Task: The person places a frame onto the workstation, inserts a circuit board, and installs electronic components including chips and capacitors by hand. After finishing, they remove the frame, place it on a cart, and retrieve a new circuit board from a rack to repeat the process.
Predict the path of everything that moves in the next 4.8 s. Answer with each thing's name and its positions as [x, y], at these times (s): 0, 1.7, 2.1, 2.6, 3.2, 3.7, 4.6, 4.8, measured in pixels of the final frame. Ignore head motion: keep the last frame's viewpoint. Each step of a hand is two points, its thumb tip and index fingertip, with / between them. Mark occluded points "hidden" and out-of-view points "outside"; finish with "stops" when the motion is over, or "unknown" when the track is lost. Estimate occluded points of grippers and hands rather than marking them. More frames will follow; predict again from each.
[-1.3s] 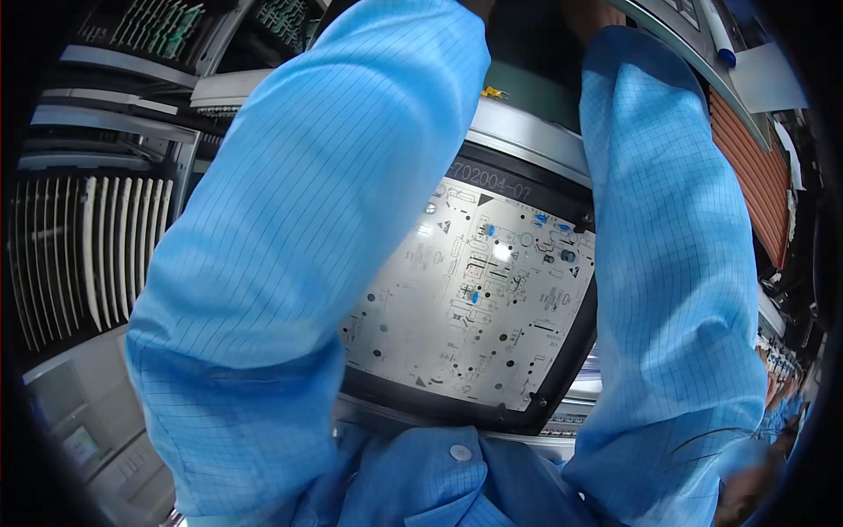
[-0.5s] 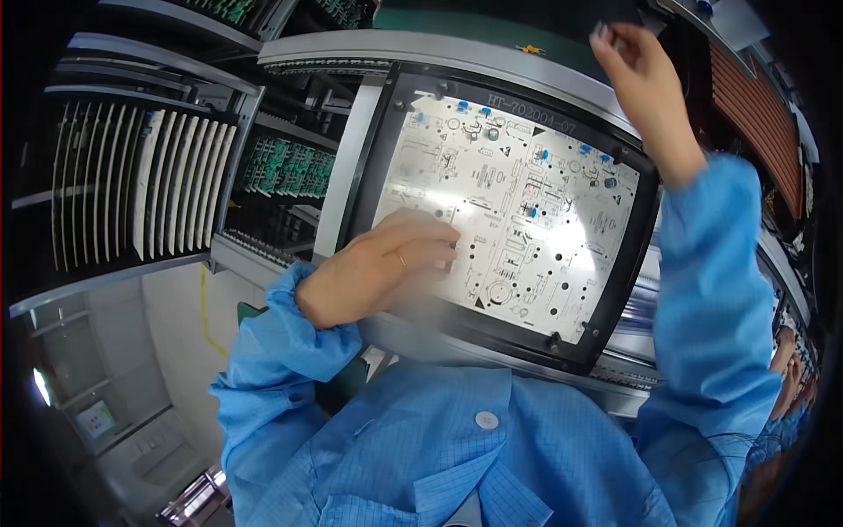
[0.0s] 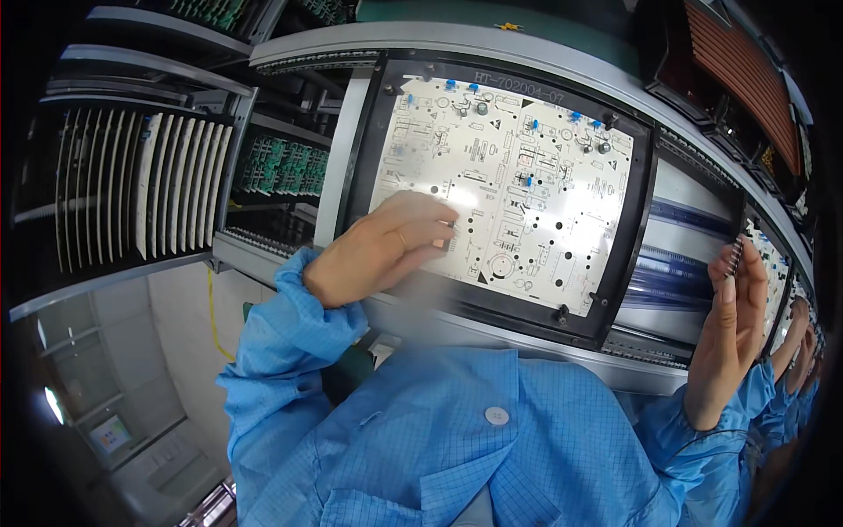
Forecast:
small black transformer with copper-colored top: [734, 260] [566, 271] [574, 272] [586, 274] stops
left hand: [437, 255]/[448, 235] [320, 224]/[325, 185] [314, 224]/[321, 190] [384, 223]/[412, 192] [713, 5]/outside unknown
right hand: [727, 282]/[738, 237] [576, 300]/[582, 276] [709, 169]/[718, 136] [701, 129]/[702, 110] [704, 140]/[698, 130] [735, 145]/[731, 130] [677, 301]/[684, 297] [670, 295]/[678, 292]

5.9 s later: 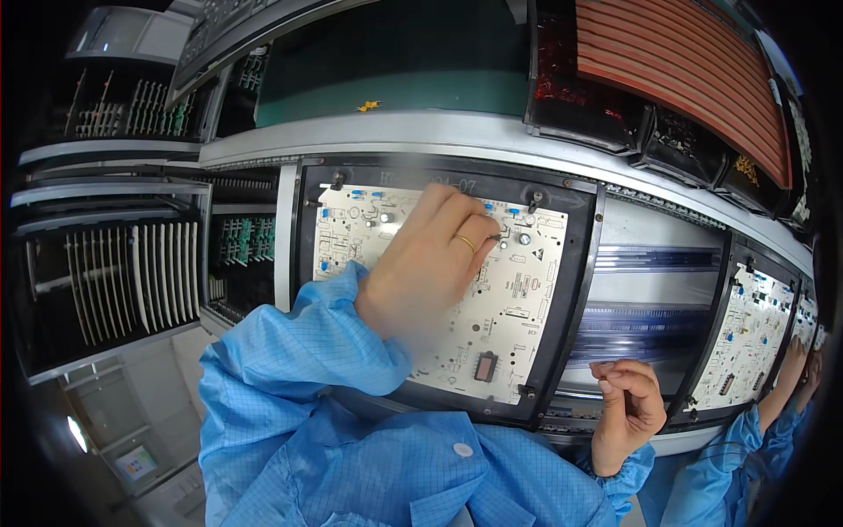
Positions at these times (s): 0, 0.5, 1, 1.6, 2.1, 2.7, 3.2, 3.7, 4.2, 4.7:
tiny black transistor: [497, 237] [496, 239] hidden hidden hidden hidden hidden hidden hidden [518, 243]
left hand: [484, 249]/[494, 229] [491, 244]/[501, 230] [497, 248]/[502, 233] [492, 255]/[503, 236] [481, 272]/[490, 251] outside outside outside [714, 144]/[718, 109] [404, 291]/[404, 278]

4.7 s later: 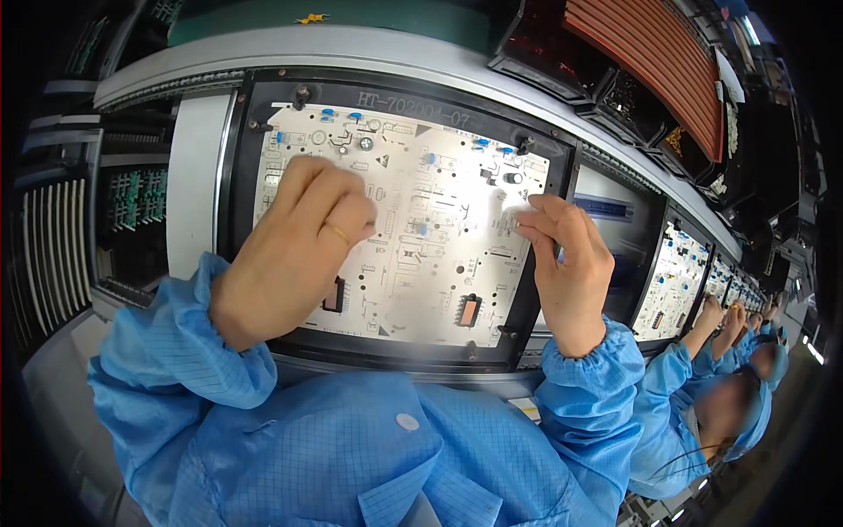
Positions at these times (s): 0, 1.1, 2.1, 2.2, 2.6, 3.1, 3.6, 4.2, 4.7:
left hand: [361, 233]/[367, 216] [333, 200]/[343, 181] [345, 157]/[354, 138] [340, 159]/[351, 143] [351, 159]/[361, 144] [353, 161]/[363, 146] [362, 160]/[368, 145] [364, 169]/[375, 148] [363, 168]/[377, 150]
right hand: [533, 228]/[539, 204] [597, 118]/[608, 99] stops

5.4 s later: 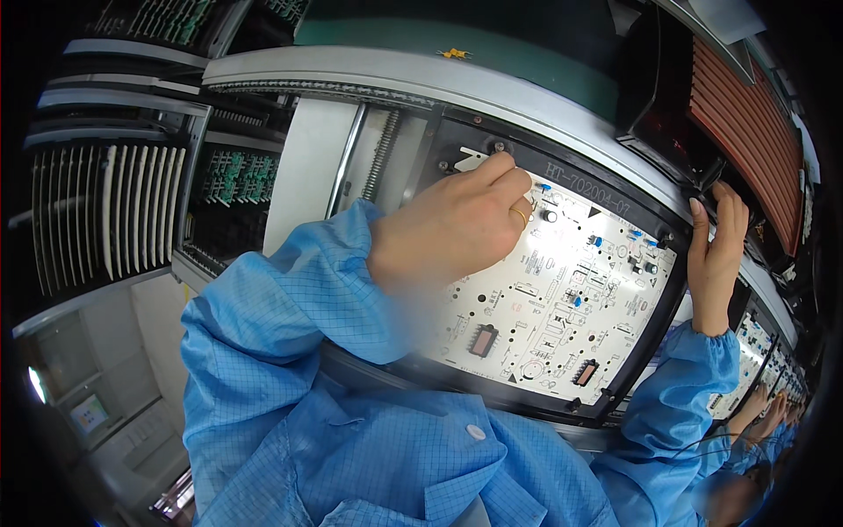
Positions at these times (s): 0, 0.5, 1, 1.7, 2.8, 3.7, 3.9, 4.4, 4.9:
left hand: [497, 227]/[514, 210] [503, 231]/[518, 213] [502, 228]/[515, 215] [506, 235]/[523, 218] [523, 228]/[532, 215] [531, 231]/[543, 218] [532, 227]/[546, 217] [551, 228]/[555, 216] [564, 288]/[569, 274]

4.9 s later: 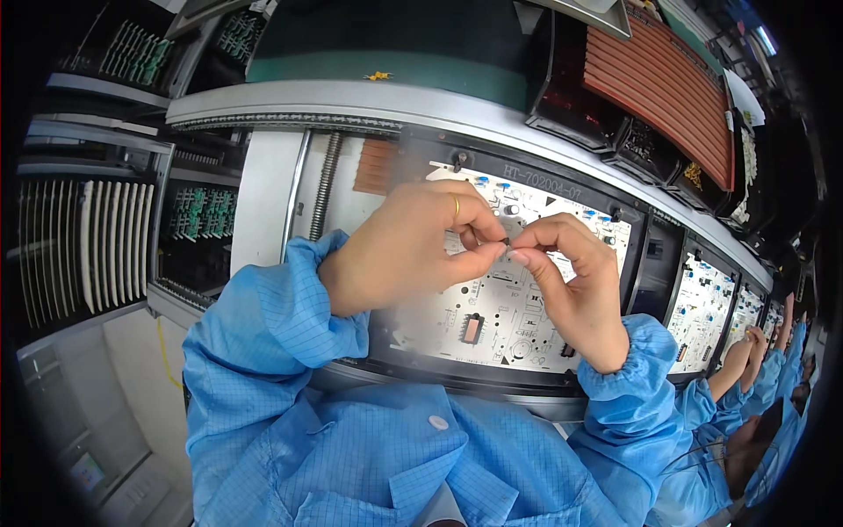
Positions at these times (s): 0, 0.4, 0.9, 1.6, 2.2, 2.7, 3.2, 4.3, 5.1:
tiny black transistor: [507, 242] [497, 262] [487, 256] [479, 260] [482, 270] [473, 278] [475, 282] hidden hidden
left hand: [490, 255]/[493, 242] [480, 279]/[483, 266] [476, 274]/[480, 258] [470, 273]/[475, 260] [473, 288]/[471, 268] [466, 296]/[466, 277] [467, 297]/[464, 278] [361, 202]/[363, 190] [385, 199]/[389, 184]
right hand: [521, 255]/[524, 246] [505, 265]/[507, 264] [497, 270]/[492, 263] [491, 271]/[485, 264] [489, 276]/[487, 273] [492, 281]/[489, 276] [483, 285]/[478, 280] [612, 172]/[626, 141] [617, 169]/[630, 144]

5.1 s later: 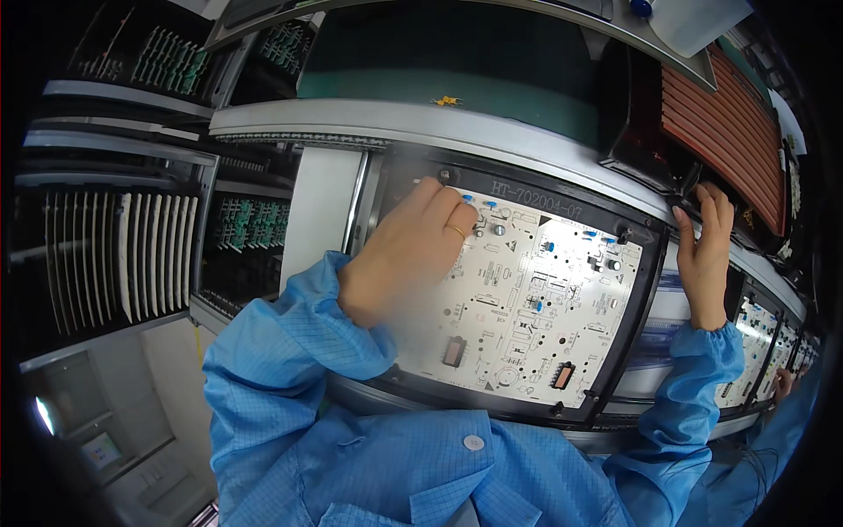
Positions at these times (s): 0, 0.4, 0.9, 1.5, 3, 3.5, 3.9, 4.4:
left hand: [462, 234]/[466, 219] [462, 234]/[467, 220] [462, 233]/[471, 220] [464, 230]/[474, 218] [457, 228]/[477, 214] [466, 224]/[478, 217] [476, 219]/[481, 216] [475, 222]/[481, 217]

